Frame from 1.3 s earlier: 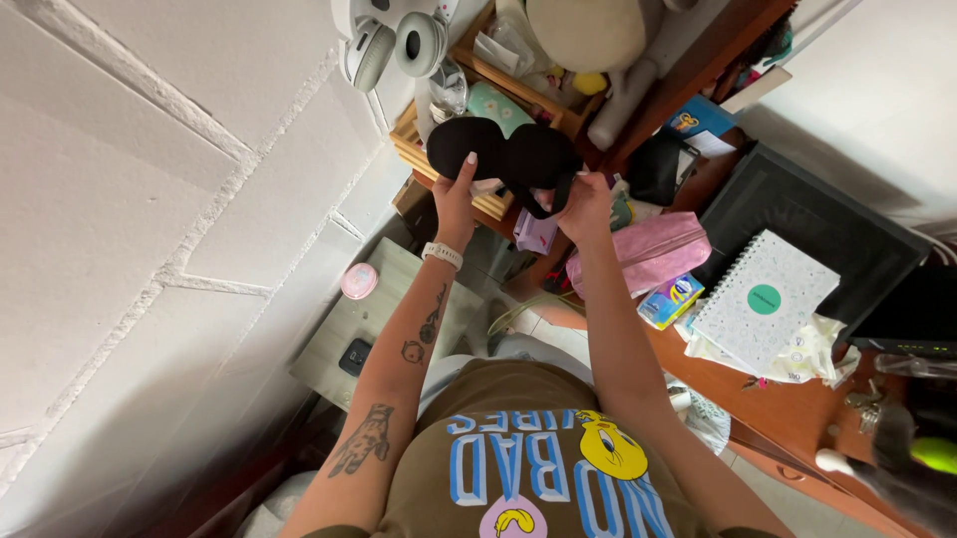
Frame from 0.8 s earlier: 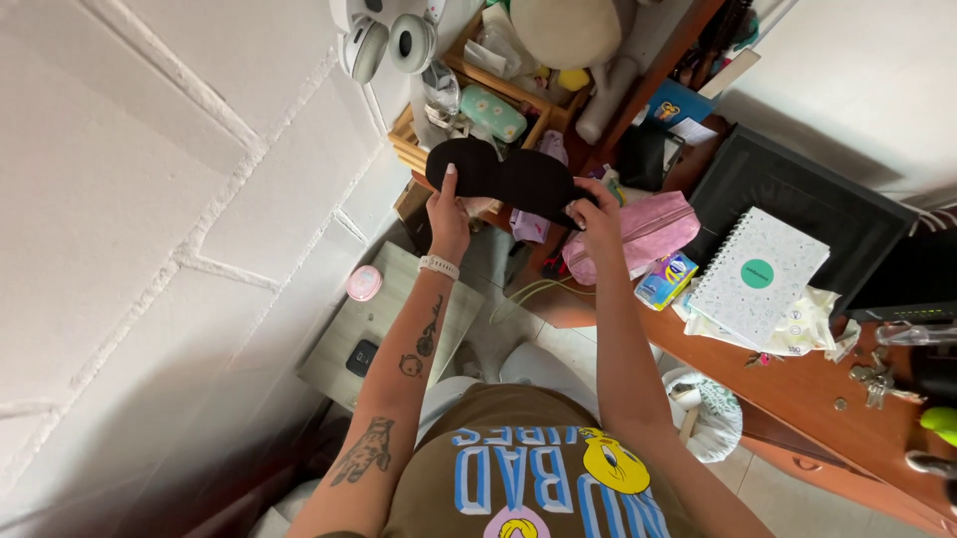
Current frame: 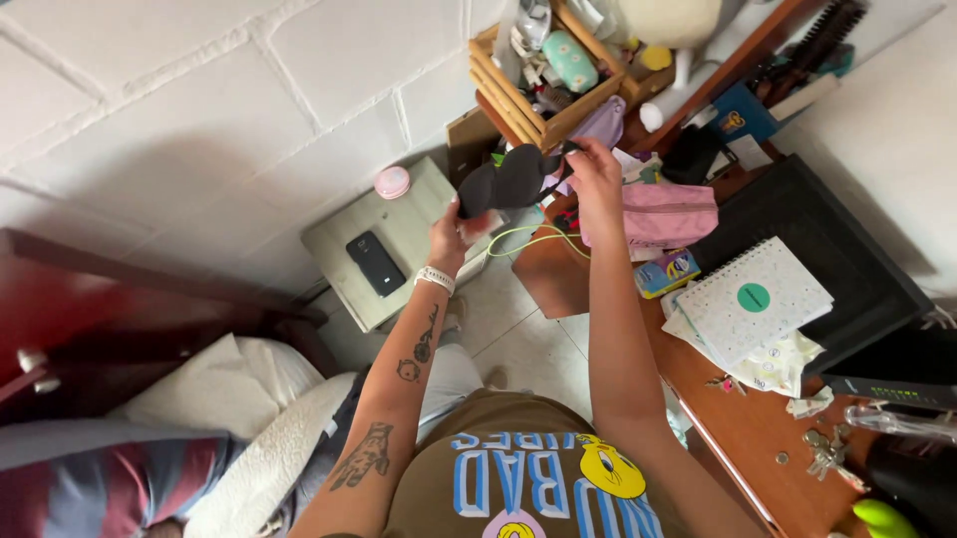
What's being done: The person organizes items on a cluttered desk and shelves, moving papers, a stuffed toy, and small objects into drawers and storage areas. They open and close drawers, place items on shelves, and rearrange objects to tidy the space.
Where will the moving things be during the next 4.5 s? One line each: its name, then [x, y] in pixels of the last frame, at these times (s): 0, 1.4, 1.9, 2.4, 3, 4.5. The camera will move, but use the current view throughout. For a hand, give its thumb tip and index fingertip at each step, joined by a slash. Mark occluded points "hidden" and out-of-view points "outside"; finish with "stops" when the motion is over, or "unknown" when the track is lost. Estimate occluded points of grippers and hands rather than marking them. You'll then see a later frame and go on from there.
black sleep mask: [505, 179] [509, 104] [472, 72] outside [492, 4] outside
clear packet with pink pad: [478, 226] [454, 63] outside outside outside outside
left hand: [459, 194]/[469, 209] [458, 40]/[471, 30] outside outside outside outside
right hand: [567, 149]/[565, 143] [482, 28]/outside outside outside outside outside

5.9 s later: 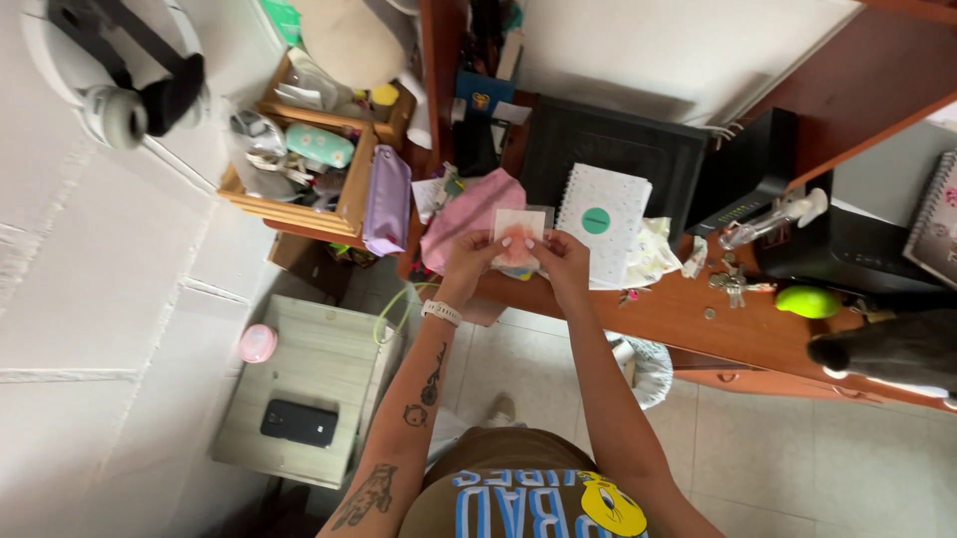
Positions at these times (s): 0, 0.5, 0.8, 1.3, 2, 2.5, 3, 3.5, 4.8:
clear packet with pink pad: [517, 241] [534, 252] [544, 242] [586, 187] outside outside outside outside hidden
left hand: [515, 236]/[509, 236] [519, 249]/[518, 251] [525, 233]/[525, 237] [575, 185]/[568, 184] [732, 0]/outside outside outside outside [396, 230]/[398, 217]
right hand: [524, 238]/[536, 234] [555, 246]/[556, 247] [556, 244]/[566, 243] [597, 203]/[607, 206] outside outside outside outside [441, 207]/[425, 193]

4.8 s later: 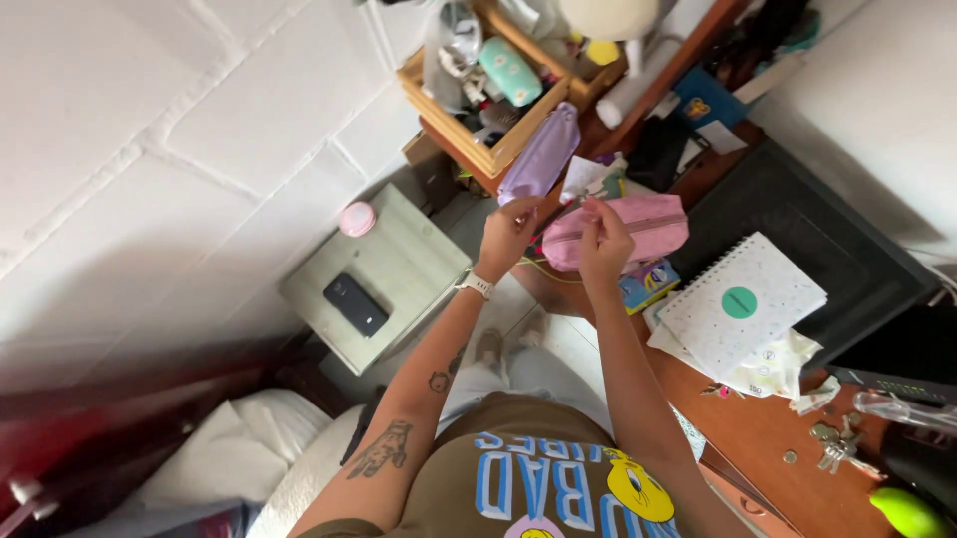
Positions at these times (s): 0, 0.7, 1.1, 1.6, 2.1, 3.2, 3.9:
beige handwritten note: hidden hidden hidden hidden hidden outside [694, 219]
clear plastic packaging: hidden hidden hidden hidden hidden outside [667, 244]
left hand: [533, 214]/[543, 202] [482, 174]/[488, 157] [471, 115]/[479, 100] [472, 54]/[479, 38] [484, 59]/[482, 49] [487, 44]/[489, 34] [685, 185]/[676, 196]
right hand: [592, 219]/[587, 198] [537, 180]/[531, 152] [519, 104]/[546, 84] [492, 7]/[561, 20] [535, 5]/[564, 27] [542, 33]/[566, 3] [681, 277]/[699, 259]

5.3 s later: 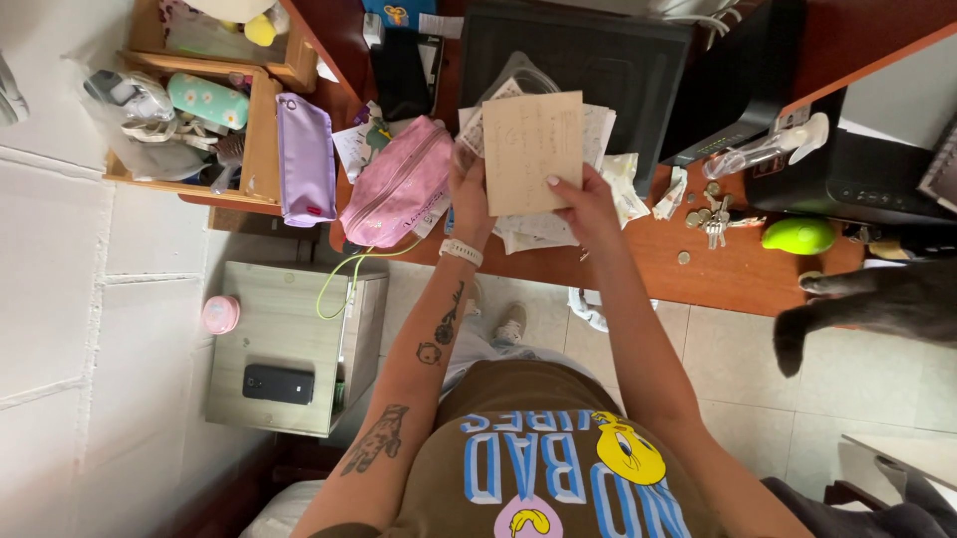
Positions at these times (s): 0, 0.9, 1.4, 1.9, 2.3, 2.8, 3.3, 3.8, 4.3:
beige handwritten note: [534, 152] [564, 159] [552, 179] [556, 175] [598, 159] [634, 189] [606, 167] [601, 147] hidden
clear plastic packaging: [505, 90] [484, 87] [491, 96] [498, 110] [501, 111] [527, 128] [539, 157] [543, 163] [553, 166]
sticker sheet and cream pad packet: [473, 131] [463, 87] [474, 96] [481, 109] [486, 115] [512, 131] [524, 160] [527, 167] [542, 171]
left hand: [488, 153]/[478, 129] [450, 110]/[430, 95] [461, 118]/[441, 100] [468, 127]/[451, 111] [472, 132]/[457, 115] [494, 148]/[488, 131] [506, 175]/[498, 153] [508, 182]/[499, 158] [521, 185]/[517, 160]
right hand: [546, 175]/[559, 164] [584, 144]/[596, 134] [576, 161]/[584, 144] [587, 162]/[600, 148] [626, 180]/[645, 166] [648, 221]/[671, 211] [596, 203]/[630, 175] [587, 181]/[604, 157] [538, 183]/[559, 168]

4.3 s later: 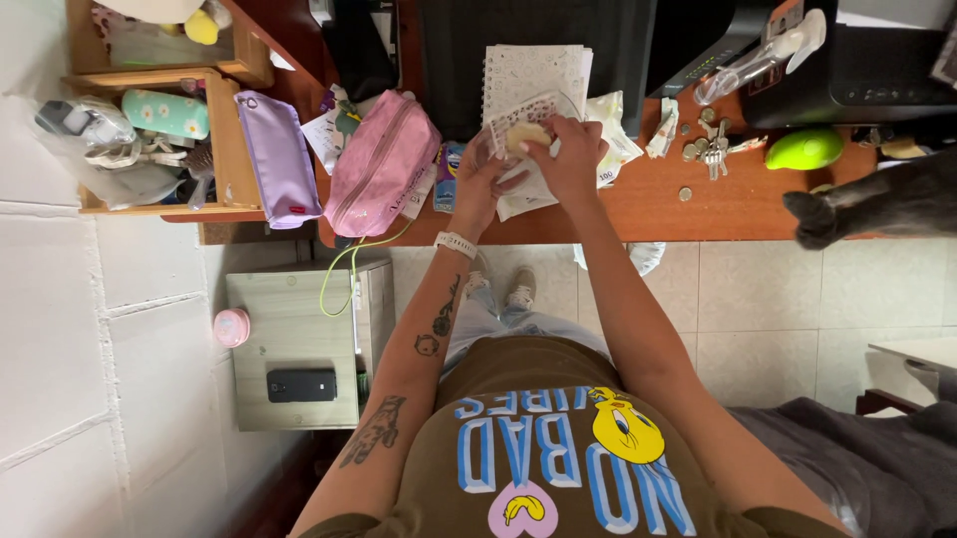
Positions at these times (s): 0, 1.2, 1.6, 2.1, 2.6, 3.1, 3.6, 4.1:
clear plastic packaging: [535, 126] [512, 134] [516, 114] [585, 95] [592, 124] [684, 263] [634, 324] [620, 307]
sticker sheet and cream pad packet: [525, 133] [563, 108] [559, 116] [633, 106] [650, 124] [735, 283] [722, 327] [715, 325]
left hand: [505, 151]/[496, 125] [484, 154]/[486, 118] [467, 114]/[484, 108] [503, 119]/[491, 107] [562, 104]/[571, 109] [683, 246]/[674, 255] [633, 311]/[630, 321] [624, 295]/[625, 291]
right hand: [522, 146]/[542, 126] [570, 110]/[585, 101] [570, 117]/[580, 107] [644, 113]/[653, 115] [662, 131]/[667, 127] [745, 291]/[751, 289] [729, 327]/[735, 324] [721, 324]/[727, 323]

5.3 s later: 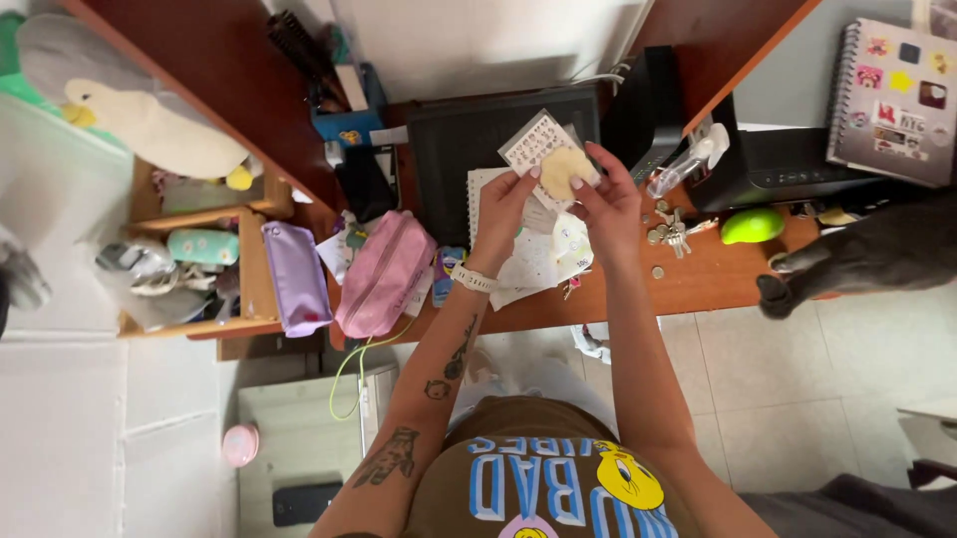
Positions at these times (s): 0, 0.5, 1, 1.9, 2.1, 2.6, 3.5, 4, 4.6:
sticker sheet and cream pad packet: [552, 161] [545, 119] [509, 36] outside outside hidden hidden hidden hidden
white paper receipts: [538, 215] [535, 175] [497, 107] outside outside outside [493, 84] [544, 165] [553, 219]
left hand: [543, 161]/[546, 175] [546, 125]/[545, 132] [510, 39]/[511, 50] outside outside outside [463, 75]/[450, 32] [528, 179]/[529, 177] [546, 245]/[526, 231]
right hand: [574, 179]/[593, 145] [569, 135]/[585, 108] [549, 61]/[563, 44] outside outside outside [508, 76]/[539, 25] [551, 161]/[581, 136] [565, 226]/[539, 190]

